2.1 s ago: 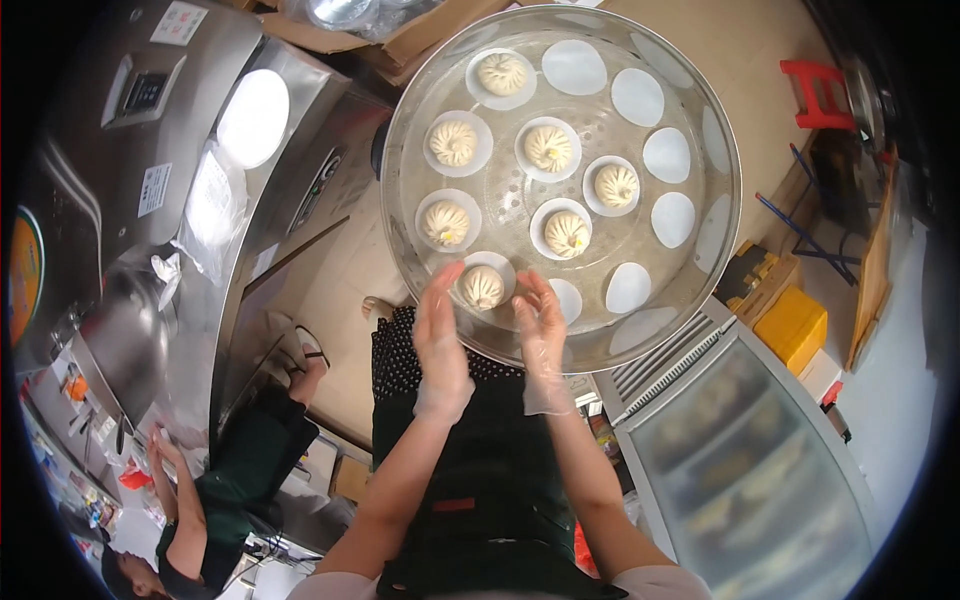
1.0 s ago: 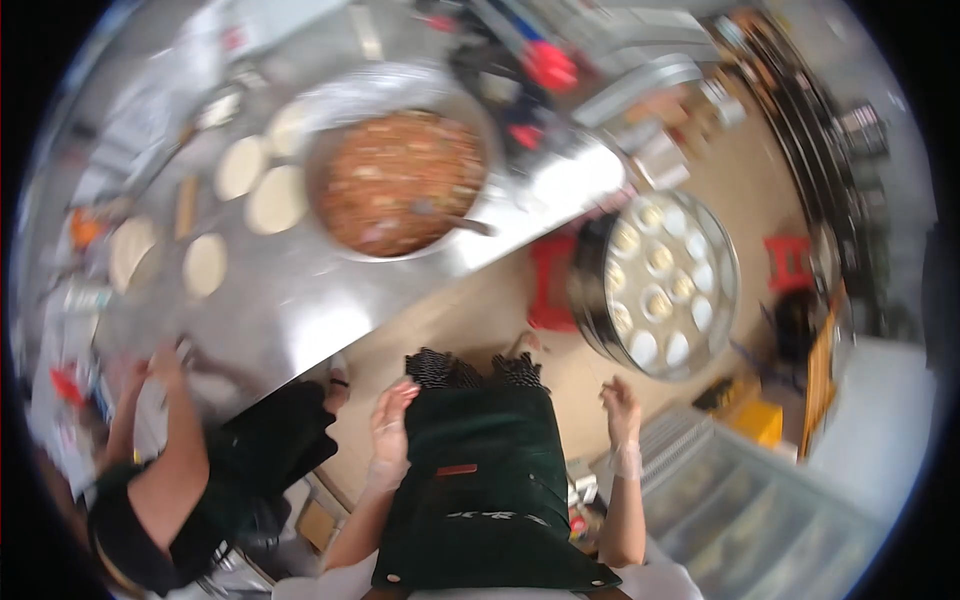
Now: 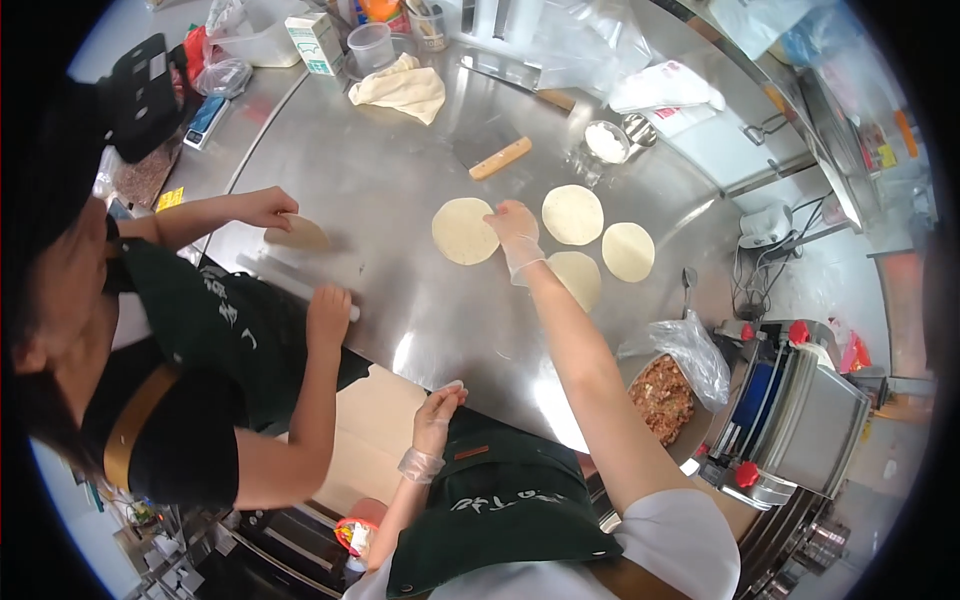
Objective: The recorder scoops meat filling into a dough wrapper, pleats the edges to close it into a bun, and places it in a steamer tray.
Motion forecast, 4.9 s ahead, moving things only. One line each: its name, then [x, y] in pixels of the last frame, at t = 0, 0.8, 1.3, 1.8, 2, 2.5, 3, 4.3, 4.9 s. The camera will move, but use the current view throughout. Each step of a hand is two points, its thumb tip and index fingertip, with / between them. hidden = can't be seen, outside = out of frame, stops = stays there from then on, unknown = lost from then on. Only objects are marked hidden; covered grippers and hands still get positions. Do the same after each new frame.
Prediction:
round dough wrapper: [465, 231] [460, 235] [458, 241] [468, 295] [467, 301] [516, 354] [563, 385] [564, 393] [588, 408]
metal spoon: [649, 460] [649, 460] [649, 460] [649, 460] [649, 460] [649, 460] [649, 460] [648, 431] [624, 422]
left hand: [454, 396]/[459, 385] [436, 295]/[449, 292] [434, 269]/[448, 266] [451, 303]/[454, 301] [444, 304]/[449, 309] [494, 314]/[538, 304] [561, 341]/[599, 339] [535, 365]/[568, 358] [562, 371]/[599, 375]
right hand: [485, 220]/[499, 211] [469, 223]/[473, 214] [472, 249]/[465, 238] [477, 322]/[467, 304] [479, 328]/[472, 308] [554, 344]/[564, 322] [543, 421]/[593, 391] [651, 456]/[656, 440] [631, 446]/[631, 423]

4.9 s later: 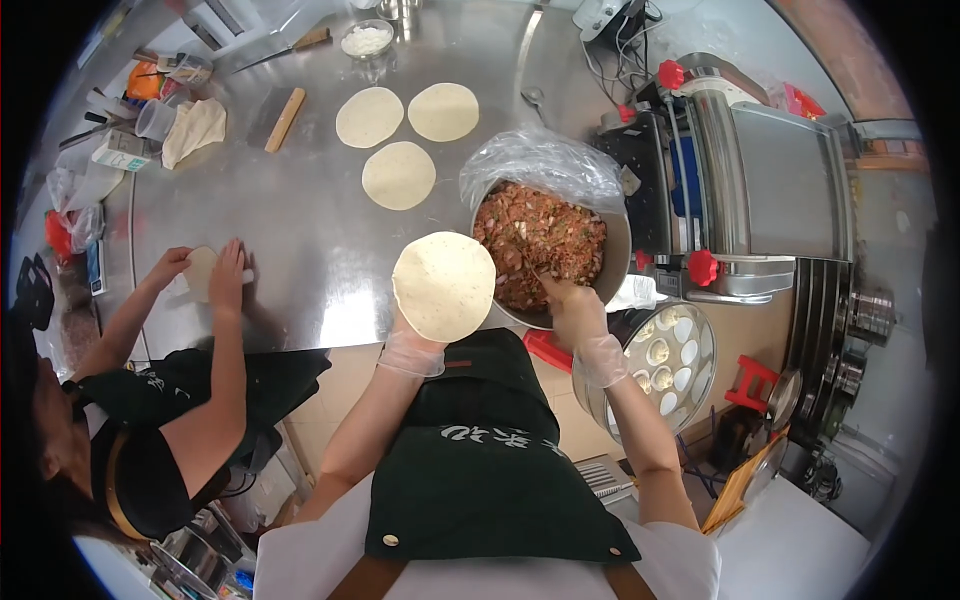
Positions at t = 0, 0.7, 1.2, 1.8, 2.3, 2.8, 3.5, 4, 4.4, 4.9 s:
round dough wrapper: [444, 285] [463, 249] [499, 258] [463, 246] [391, 266] [433, 251] [495, 248] [489, 246] [495, 254] [477, 250]
metal spoon: [540, 276] [558, 265] [547, 270] [567, 264] [513, 260] [546, 266] [522, 278] [509, 285] [559, 259] [581, 276]
left hand: [406, 264]/[446, 246] [434, 219]/[472, 208] [474, 215]/[514, 209] [419, 222]/[455, 205] [352, 250]/[387, 224] [393, 231]/[429, 213] [465, 211]/[507, 203] [463, 202]/[503, 202] [479, 212]/[517, 211] [451, 211]/[490, 206]
right hand: [558, 298]/[543, 273] [571, 326]/[566, 284] [562, 341]/[559, 295] [580, 321]/[581, 275] [535, 283]/[518, 259] [559, 308]/[552, 277] [548, 338]/[547, 299] [550, 343]/[538, 304] [569, 320]/[567, 279] [597, 316]/[594, 281]

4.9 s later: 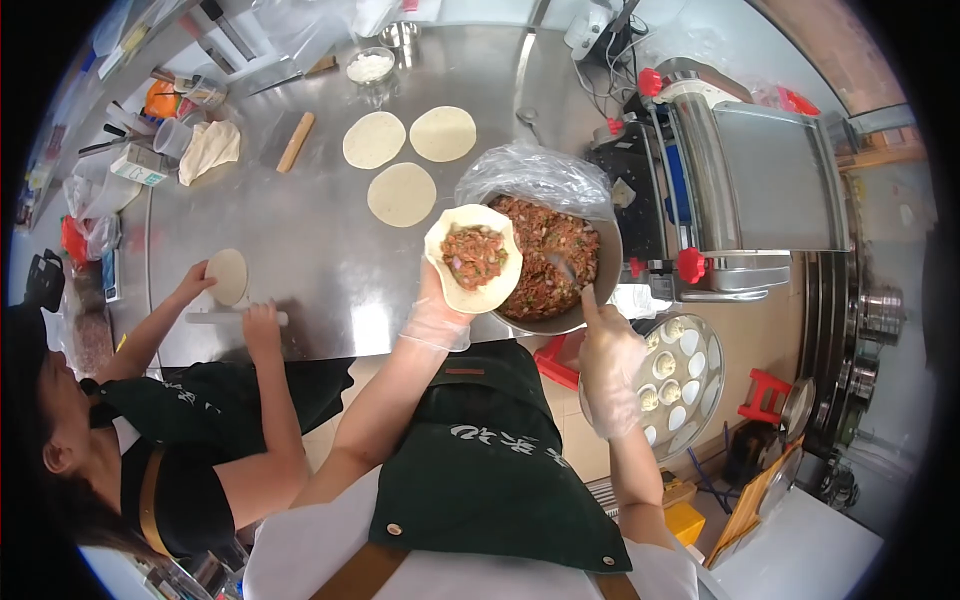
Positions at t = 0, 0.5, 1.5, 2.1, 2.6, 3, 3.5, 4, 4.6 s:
round dough wrapper: [473, 258] [473, 270] [457, 290] [460, 297] [471, 298] [472, 297] [477, 291] [482, 296] [482, 310]
metal spoon: [574, 282] [576, 324] stops
left hand: [447, 222]/[484, 216] [431, 228]/[499, 212] [426, 258]/[478, 226] [421, 270]/[480, 236] [380, 249]/[486, 253] [485, 305]/[490, 261] [499, 305]/[502, 253] [508, 308]/[511, 259] [509, 309]/[516, 278]
right hand: [592, 322]/[588, 287] [520, 320]/[538, 300] [517, 315]/[520, 292] [515, 325]/[518, 304] [523, 325]/[532, 300] [528, 319]/[523, 286] [527, 310]/[534, 280] [526, 314]/[525, 281] [517, 320]/[521, 294]

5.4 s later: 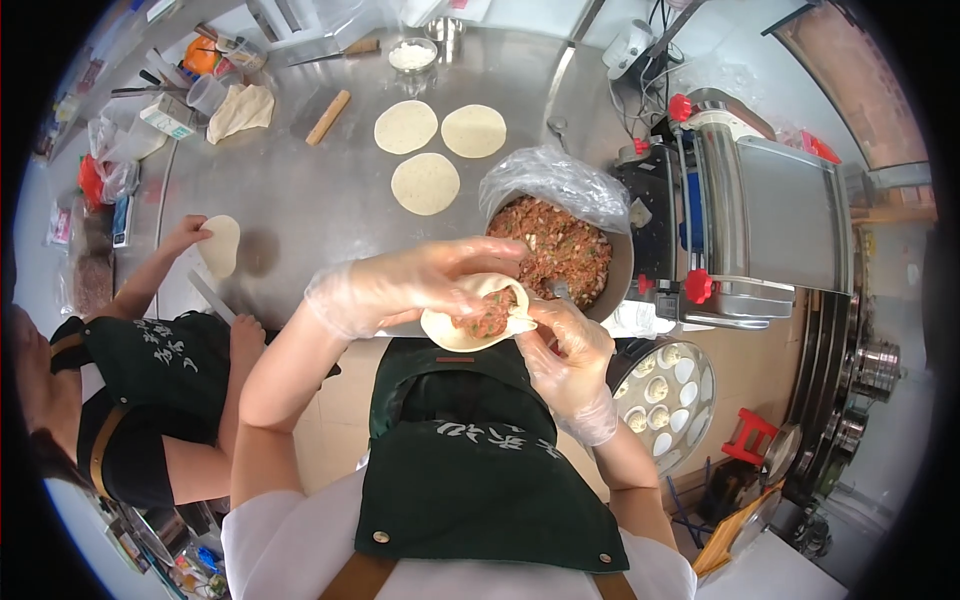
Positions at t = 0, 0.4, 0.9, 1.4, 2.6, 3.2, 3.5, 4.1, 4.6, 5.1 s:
round dough wrapper: [478, 312] [479, 297] [485, 307] [494, 307] [496, 294] [496, 296] [494, 297] [508, 309] [515, 295] [518, 300]
left hand: [496, 312]/[523, 264] [475, 276]/[510, 255] [500, 316]/[510, 269] [512, 316]/[522, 279] [513, 300]/[518, 248] [509, 307]/[523, 267] [507, 301]/[524, 256] [509, 308]/[540, 267] [519, 305]/[533, 254] [521, 309]/[542, 260]

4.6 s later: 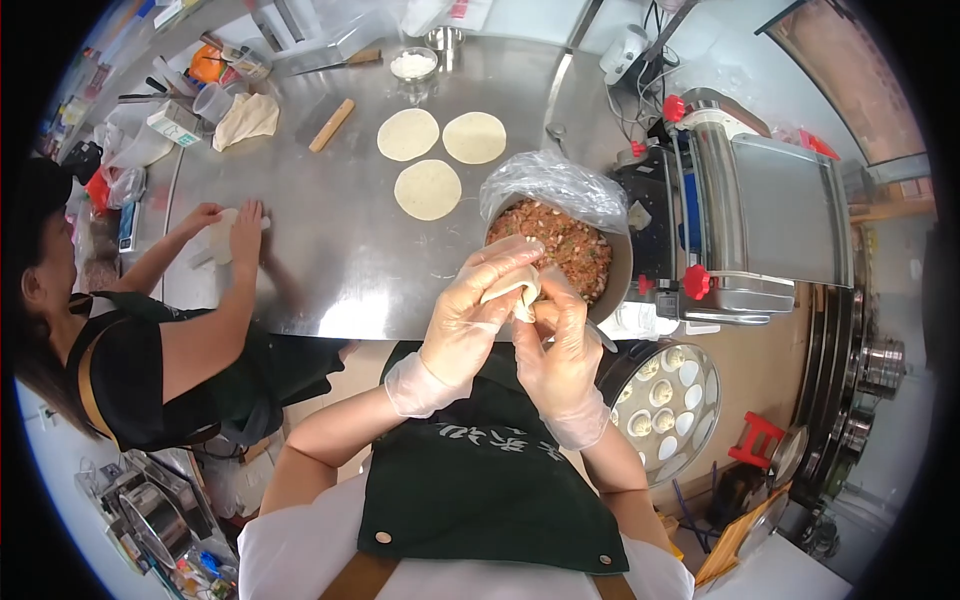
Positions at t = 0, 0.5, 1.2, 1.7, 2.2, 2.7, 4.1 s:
round dough wrapper: [514, 291] [518, 295] [523, 290] [510, 290] [521, 311] [497, 345] [542, 371]
left hand: [519, 300]/[531, 251] [520, 303]/[540, 255] [527, 302]/[546, 258] [465, 251]/[527, 238] [465, 253]/[535, 269] [579, 299]/[552, 356] [568, 280]/[596, 347]
right hand: [519, 310]/[532, 289] [523, 312]/[534, 300] [526, 308]/[536, 288] [522, 315]/[535, 299] [533, 318]/[545, 302] [528, 367]/[514, 354] [579, 389]/[569, 373]

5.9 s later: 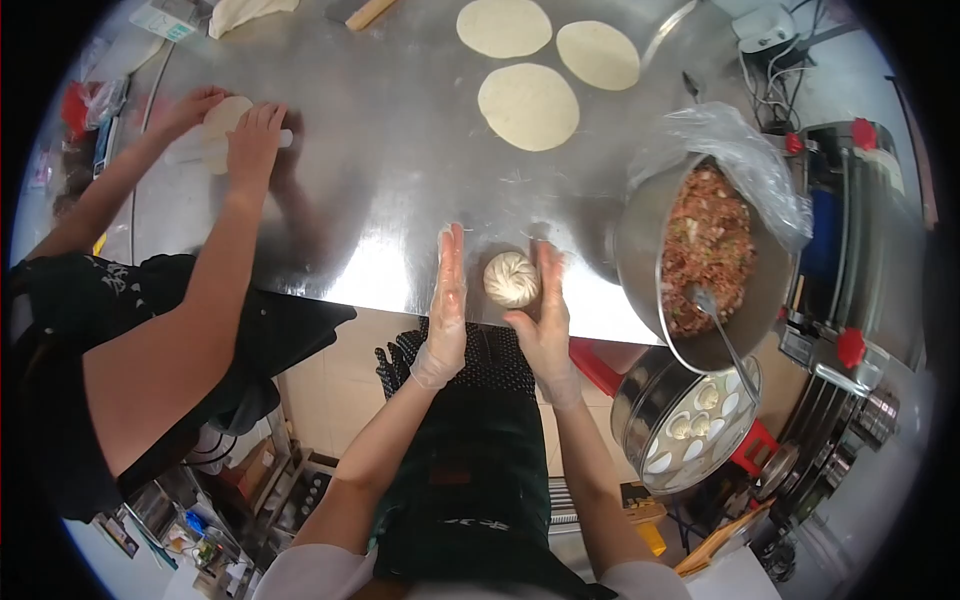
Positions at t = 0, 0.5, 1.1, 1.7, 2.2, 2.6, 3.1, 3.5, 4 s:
left hand: [445, 295]/[459, 225] [496, 319]/[486, 240] [486, 298]/[477, 235] [503, 296]/[484, 245] [505, 293]/[487, 250] [500, 293]/[470, 251] [484, 271]/[458, 225] [509, 288]/[490, 238] [516, 288]/[501, 235]
right hand: [503, 314]/[560, 254] [547, 312]/[552, 249] [530, 278]/[549, 238] [514, 296]/[533, 275] [517, 292]/[532, 279] [521, 297]/[540, 278] [539, 300]/[554, 279] [516, 282]/[527, 270] [523, 285]/[531, 275]

